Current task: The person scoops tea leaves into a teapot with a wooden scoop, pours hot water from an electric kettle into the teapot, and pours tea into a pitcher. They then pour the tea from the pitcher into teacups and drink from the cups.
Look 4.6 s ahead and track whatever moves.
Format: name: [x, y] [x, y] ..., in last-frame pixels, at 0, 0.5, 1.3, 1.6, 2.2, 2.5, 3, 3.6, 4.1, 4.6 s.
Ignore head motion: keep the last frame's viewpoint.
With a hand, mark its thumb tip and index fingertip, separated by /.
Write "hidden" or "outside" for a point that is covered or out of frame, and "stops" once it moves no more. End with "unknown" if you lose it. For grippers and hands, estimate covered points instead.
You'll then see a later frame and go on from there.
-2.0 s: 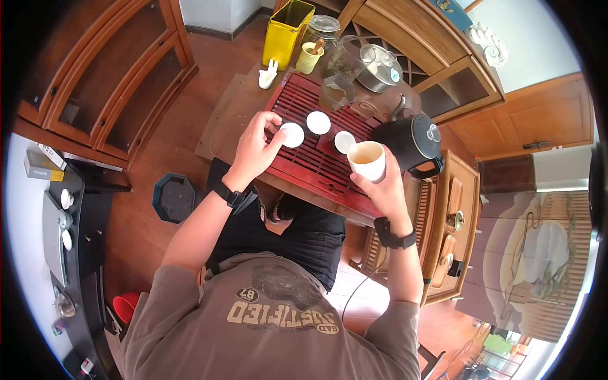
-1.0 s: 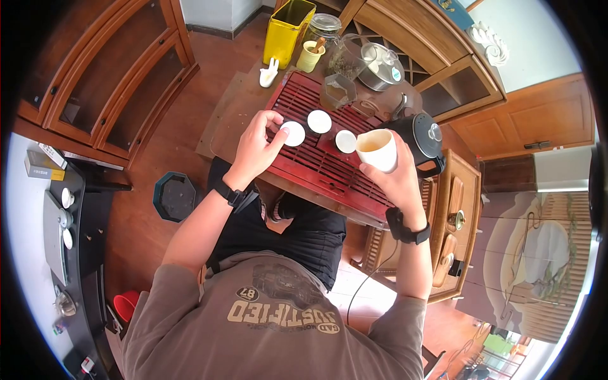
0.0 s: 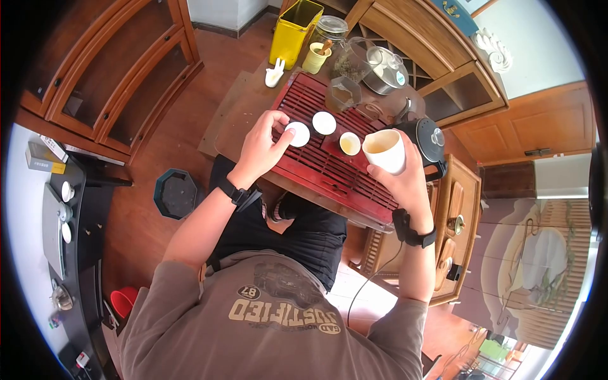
white ceramic pitcher: [384, 151] [372, 155] [371, 155] [369, 157] [370, 154] [368, 155] [377, 149] [383, 182] stops
left hand: [291, 132]/[287, 121] [291, 132]/[287, 121] [291, 132]/[287, 121] [291, 131]/[287, 121] [291, 132]/[287, 122] [291, 132]/[287, 122] [292, 132]/[287, 121] [296, 136]/[292, 123] [352, 160]/[369, 138] [355, 154]/[373, 134]
right hand: [373, 169]/[393, 132] [363, 173]/[381, 137] [364, 174]/[381, 136] [362, 176]/[377, 138] [364, 175]/[380, 135] [363, 176]/[377, 136] [366, 168]/[387, 134] [364, 191]/[397, 174] stops

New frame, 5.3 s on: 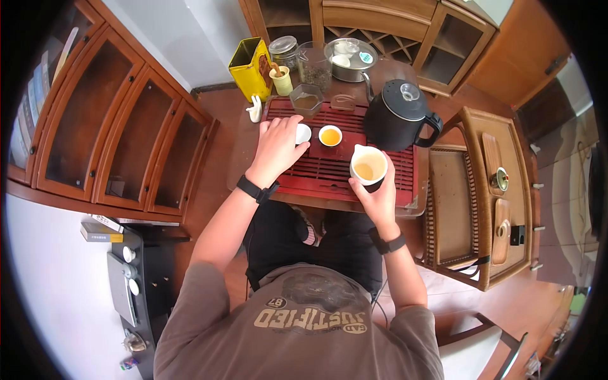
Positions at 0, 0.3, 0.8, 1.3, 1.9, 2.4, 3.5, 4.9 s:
white ceramic pitcher: [369, 165] [370, 164] [340, 158] [317, 152] [311, 136] [328, 144] [337, 164] [334, 163]
small white teacup: [301, 134] [305, 148] [308, 156] [299, 157] [298, 157] [301, 156] [298, 135] [296, 135]
left hand: [305, 144]/[300, 119] [308, 158]/[304, 131] [308, 170]/[300, 141] [295, 170]/[283, 143] [290, 171]/[278, 144] [296, 171]/[286, 142] [300, 150]/[296, 125] [265, 158]/[259, 155]
right hand: [352, 180]/[381, 154] [355, 180]/[384, 153] [334, 180]/[339, 135] [321, 172]/[308, 130] [317, 155]/[296, 113] [326, 168]/[324, 122] [323, 185]/[357, 144] [409, 113]/[405, 111]

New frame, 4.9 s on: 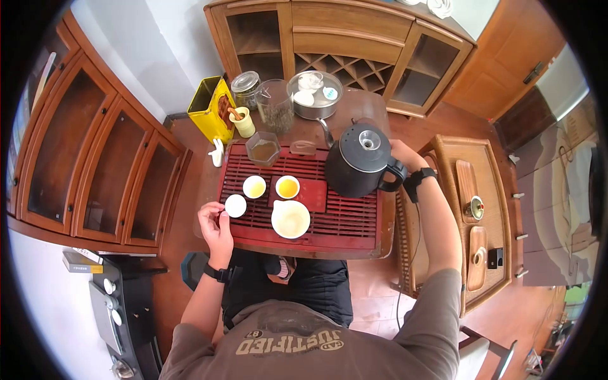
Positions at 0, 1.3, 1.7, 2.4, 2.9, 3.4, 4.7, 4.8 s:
black electric kettle: [358, 161] [358, 161] [352, 170] [384, 237] [358, 262] [355, 252] [350, 170] [350, 170]
right hand: [374, 153]/[371, 150] [408, 151]/[397, 164] [398, 168]/[395, 191] [460, 219]/[456, 251] [418, 251]/[428, 274] [419, 246]/[427, 271] [416, 170]/[397, 181] [418, 152]/[411, 159]

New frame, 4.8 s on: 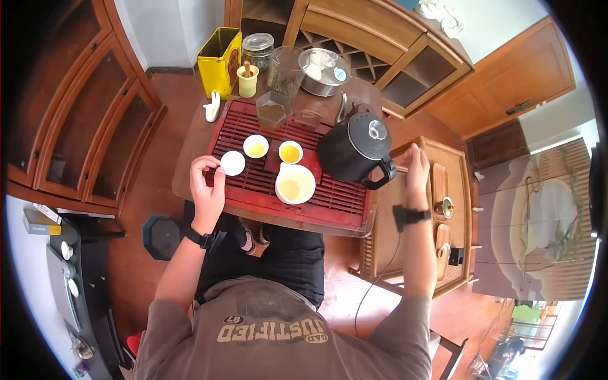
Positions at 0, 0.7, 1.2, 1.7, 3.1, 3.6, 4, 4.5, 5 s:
white ceramic pitcher: [295, 183] [295, 183] [295, 183] [295, 184] [277, 176] stops
brown clay teapot: hidden hidden [394, 113] [417, 185] [315, 197] stops
brown clay teapot lid: hidden hidden [399, 109] [426, 183] [319, 196] [352, 199] [348, 207] stops
left hand: [220, 168]/[214, 166] [223, 168]/[217, 165] [225, 170]/[218, 167] [297, 211]/[278, 181] [262, 197]/[251, 188] [261, 195]/[251, 187] [262, 195]/[252, 188] [262, 194]/[253, 187] [257, 195]/[247, 187]
right hand: [414, 146]/[405, 150] [373, 126]/[374, 126] [403, 125]/[401, 124] [431, 205]/[429, 202] [324, 200]/[328, 193] [356, 203]/[360, 199] [353, 209]/[356, 205] [396, 170]/[383, 171] [412, 152]/[397, 173]

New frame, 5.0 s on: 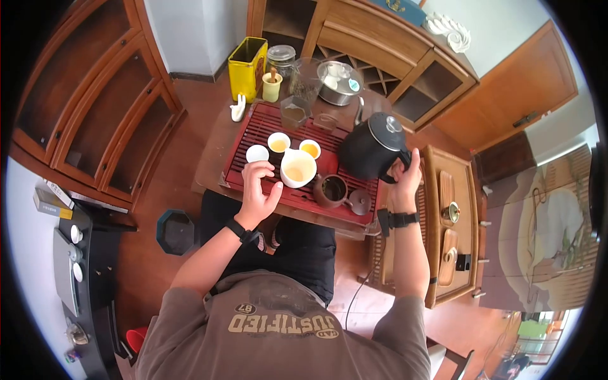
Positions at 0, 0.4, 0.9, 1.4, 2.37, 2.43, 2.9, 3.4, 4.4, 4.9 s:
black electric kettle: [372, 146] [410, 172] [405, 220] [402, 220] [400, 217] [400, 217] [397, 221] [402, 214] [395, 221] [398, 221]
left hand: [279, 183]/[271, 174] [237, 161]/[238, 169] [227, 145]/[232, 156] [230, 148]/[234, 156] stops
right hand: [418, 150]/[404, 169] [461, 174]/[450, 193] [454, 212]/[448, 230] [449, 210]/[442, 233] [450, 207]/[443, 230] [449, 207]/[442, 231] [443, 209]/[435, 231] [454, 206]/[447, 226] [440, 210]/[435, 232] [445, 209]/[439, 233]

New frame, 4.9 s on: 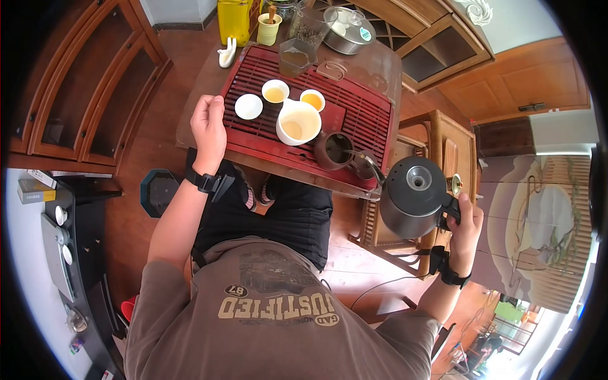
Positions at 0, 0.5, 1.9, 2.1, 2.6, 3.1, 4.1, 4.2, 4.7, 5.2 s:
black electric kettle: [413, 198] [415, 194] [390, 102] [386, 103] stops
brown clay teapot lid: [366, 164] [366, 164] [366, 164] [366, 164] [366, 164] [366, 164] [377, 158] [376, 152] [337, 148] [338, 147]
right hand: [464, 191]/[454, 216] [471, 192]/[460, 212] [436, 111]/[426, 126] [431, 113]/[420, 128] [434, 116]/[419, 127] [433, 119]/[416, 123] [377, 160]/[381, 157] [380, 154]/[384, 149] [342, 150]/[346, 143] [356, 164]/[355, 163]

